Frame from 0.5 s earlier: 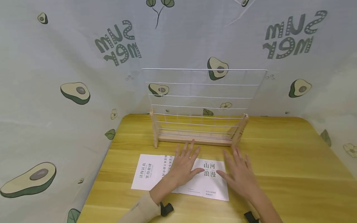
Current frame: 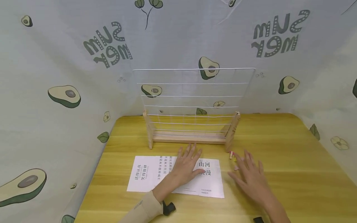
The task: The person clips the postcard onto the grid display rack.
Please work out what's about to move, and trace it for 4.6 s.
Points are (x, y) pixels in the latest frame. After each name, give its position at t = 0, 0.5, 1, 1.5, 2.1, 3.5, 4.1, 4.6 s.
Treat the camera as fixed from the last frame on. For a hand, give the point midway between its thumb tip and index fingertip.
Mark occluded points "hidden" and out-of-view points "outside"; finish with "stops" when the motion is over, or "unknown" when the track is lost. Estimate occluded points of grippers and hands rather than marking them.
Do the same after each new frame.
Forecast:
white postcard with four large Chinese characters: (210, 178) (210, 178) (210, 177) (211, 179) (210, 178) (175, 139) (158, 109) (157, 98)
wooden clip with pink heart: hidden hidden hidden hidden hidden (233, 170) (221, 171) (221, 163)
left hand: (210, 161) (208, 170) (208, 170) (210, 168) (210, 162) (167, 126) (151, 94) (150, 81)
right hand: (240, 164) (242, 172) (241, 173) (241, 173) (243, 172) (240, 172) (232, 172) (227, 163)

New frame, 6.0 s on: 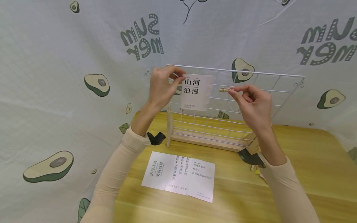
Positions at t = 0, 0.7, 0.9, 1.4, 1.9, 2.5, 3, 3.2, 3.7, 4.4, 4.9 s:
wooden clip with pink heart: (226, 90) (221, 84) stops
left hand: (191, 74) (194, 71) (193, 70) (194, 70) (194, 71) (189, 81) (184, 113) (183, 126) (194, 154) (204, 166) (204, 170)
right hand: (239, 91) (232, 84) (230, 84) (230, 85) (230, 84) (231, 85) (241, 115) (246, 131) (263, 160) (272, 173) (271, 177)

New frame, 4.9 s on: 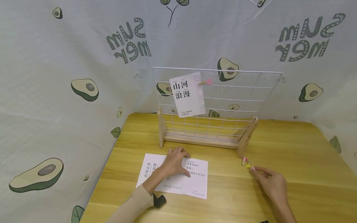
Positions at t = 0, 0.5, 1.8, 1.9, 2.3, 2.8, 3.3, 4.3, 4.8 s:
white postcard with small horizontal text: (195, 178) (195, 178) (197, 180) (199, 179) (208, 171) (221, 153) (238, 122) (241, 94) (241, 92)
wooden clip with pink heart: (253, 170) (254, 170) (250, 166) (249, 166) (245, 167) (245, 167) (240, 170) (246, 143) (260, 105)
left hand: (198, 168) (197, 167) (199, 159) (200, 158) (207, 151) (217, 133) (231, 102) (239, 73) (238, 71)
right hand: (261, 170) (262, 170) (254, 164) (253, 165) (249, 165) (250, 166) (248, 165) (256, 145) (273, 109)

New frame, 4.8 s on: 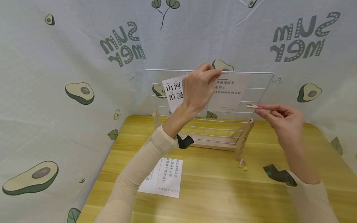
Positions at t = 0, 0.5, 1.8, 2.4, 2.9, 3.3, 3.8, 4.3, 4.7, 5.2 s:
white postcard with four large Chinese characters: (177, 95) (177, 95) (177, 95) (177, 95) (177, 95) (177, 96) (177, 93) (177, 90) (182, 89) (182, 89)
wooden clip with pink heart: (253, 107) (255, 94) (250, 87) stops
left hand: (229, 73) (229, 72) (227, 72) (190, 104) (177, 114) (177, 109) (173, 101) (172, 97) stops
right hand: (266, 110) (269, 96) (262, 88) (268, 83) (221, 87) (208, 82) (208, 83) stops

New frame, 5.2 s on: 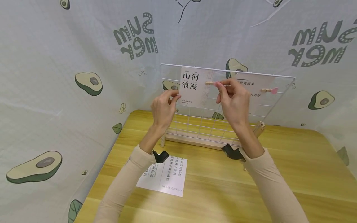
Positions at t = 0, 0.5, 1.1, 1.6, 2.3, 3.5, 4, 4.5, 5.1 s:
white NEVER GIVE UP postcard: (173, 176) (173, 176) (173, 176) (173, 176) (173, 176) (174, 173) (178, 166) (186, 148) (188, 132)
left hand: (186, 93) (185, 94) (178, 110) (180, 141) (179, 160) (177, 160) (175, 150) (174, 141) (174, 135)
right hand: (223, 84) (224, 83) (232, 107) (246, 144) (258, 165) (260, 169) (253, 172) (251, 172) (251, 169)

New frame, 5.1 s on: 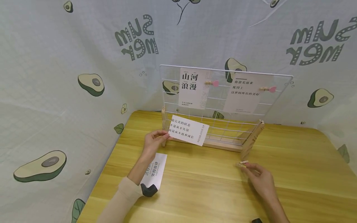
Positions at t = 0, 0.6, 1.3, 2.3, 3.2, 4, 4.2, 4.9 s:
white NEVER GIVE UP postcard: (189, 131) (189, 126) (190, 126) stops
wooden clip with yellow ornament: (244, 163) (242, 163) (228, 148) (208, 118) (204, 116) stops
left hand: (175, 135) (177, 132) (178, 131) (180, 130) (180, 129) (183, 130) stops
right hand: (251, 168) (250, 167) (238, 151) (218, 120) (214, 118) stops

